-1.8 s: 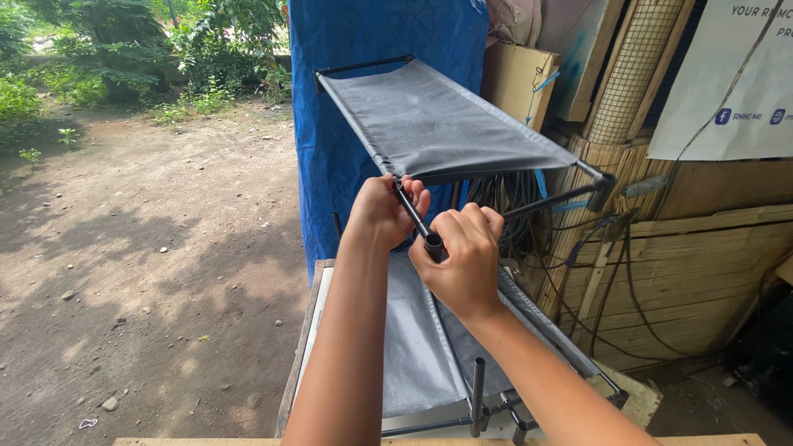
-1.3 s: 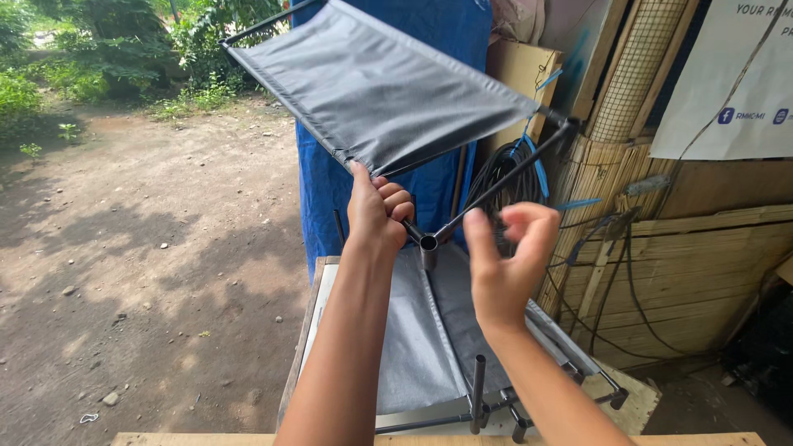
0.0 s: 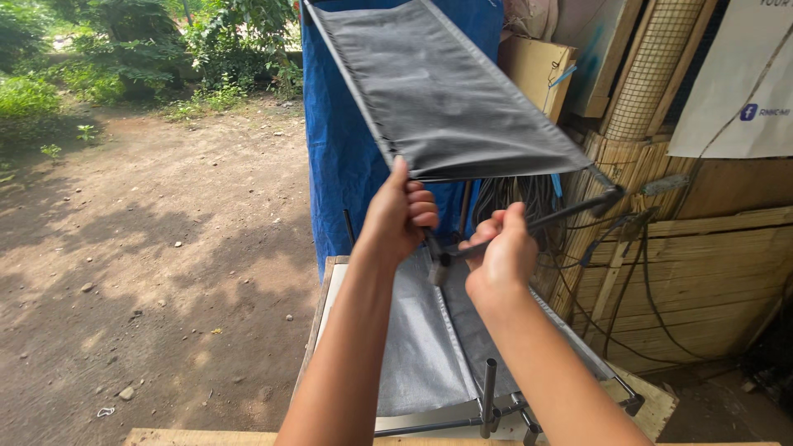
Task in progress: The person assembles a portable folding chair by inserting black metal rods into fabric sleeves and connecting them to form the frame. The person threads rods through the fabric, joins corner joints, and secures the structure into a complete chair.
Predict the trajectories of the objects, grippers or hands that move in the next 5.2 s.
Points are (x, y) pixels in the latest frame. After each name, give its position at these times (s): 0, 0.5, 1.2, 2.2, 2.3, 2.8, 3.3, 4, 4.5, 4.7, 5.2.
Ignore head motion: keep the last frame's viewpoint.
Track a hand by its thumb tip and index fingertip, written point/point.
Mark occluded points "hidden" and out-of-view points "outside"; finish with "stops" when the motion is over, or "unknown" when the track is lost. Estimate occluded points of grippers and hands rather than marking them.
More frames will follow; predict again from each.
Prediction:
gray fabric panel with black rod frame: (440, 99) (435, 91) (420, 81) (396, 127) (383, 129) (394, 149) (373, 133) (411, 119) (424, 154) (430, 161) (438, 177)
gray fabric panel frame with corner posts: (413, 341) (413, 341) (413, 341) (413, 341) (413, 341) (403, 340) (412, 291) (485, 305) (550, 357) (558, 347) (527, 297)
left hand: (400, 157)/(413, 187) (431, 182)/(435, 198) (428, 185)/(439, 200) (326, 197)/(339, 213) (319, 202)/(331, 219) (330, 215)/(343, 233) (303, 200)/(308, 221) (351, 210)/(348, 225) (381, 247)/(380, 257) (396, 253)/(393, 264) (415, 264)/(415, 274)
right hand: (528, 192)/(500, 213) (567, 163)/(533, 212) (561, 142)/(527, 192) (541, 182)/(527, 188) (545, 191)/(514, 194) (476, 406)/(476, 390) (482, 256)/(483, 273) (559, 193)/(564, 231) (552, 147)/(552, 138) (553, 136)/(541, 122) (518, 101)/(514, 118)

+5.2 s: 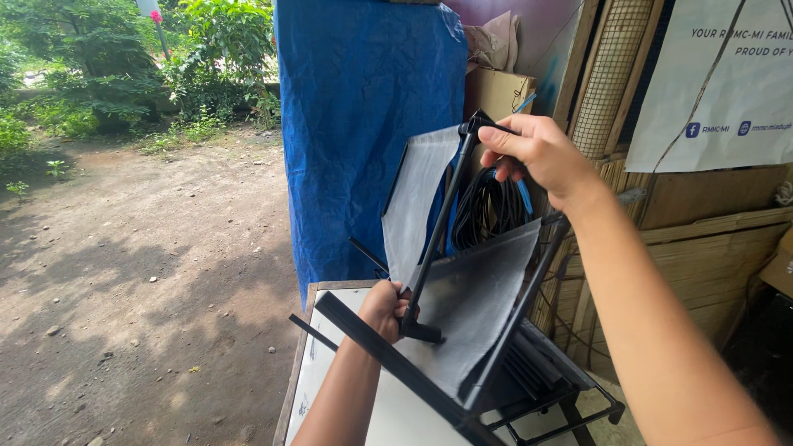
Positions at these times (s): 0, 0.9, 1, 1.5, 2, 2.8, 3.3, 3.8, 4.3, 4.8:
gray fabric panel with black rod frame: (418, 198) (422, 247) (421, 248) (410, 243) (418, 241) (343, 242) (334, 256) (417, 235) (402, 221) (403, 221)
gray fabric panel frame with corner posts: (473, 304) (431, 332) (438, 342) (462, 353) (462, 355) (458, 363) (452, 368) (437, 376) (430, 359) (431, 357)
left hand: (401, 283)/(401, 293) (451, 145)/(454, 148) (464, 143)/(467, 146) (433, 119)/(444, 137) (454, 107)/(453, 131) (467, 105)/(458, 127) (458, 117)/(452, 144) (456, 116)/(451, 142) (425, 97)/(422, 136) (425, 101)/(423, 136)
right hand: (484, 127)/(482, 142) (468, 150)/(468, 128) (469, 158)/(471, 133) (490, 164)/(487, 147) (486, 165)/(489, 168) (484, 170)/(491, 174) (479, 177)/(487, 183) (469, 175)/(472, 183) (504, 205)/(491, 183) (502, 203)/(489, 173)

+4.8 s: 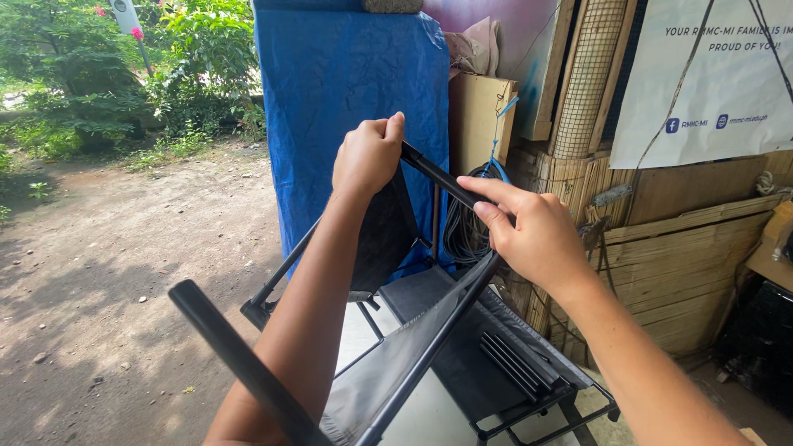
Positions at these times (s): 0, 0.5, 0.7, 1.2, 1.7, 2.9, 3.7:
gray fabric panel with black rod frame: (384, 229) (401, 209) (388, 177) (368, 173) (347, 190) (329, 219) (328, 220)
gray fabric panel frame with corner posts: (396, 359) (437, 316) (437, 312) (419, 305) (420, 293) (441, 273) (436, 284)
left hand: (398, 112)/(398, 145) (385, 195)/(376, 214) (379, 187)/(381, 209) (380, 181)/(392, 196) (387, 201)/(373, 193) (411, 225)/(405, 225) (395, 143)/(399, 173)
right hand: (476, 206)/(462, 178) (517, 174)/(508, 156) (502, 155)/(505, 141) (436, 186)/(418, 226) (446, 165)/(448, 195) (447, 92)/(474, 136) (418, 154)/(445, 167)

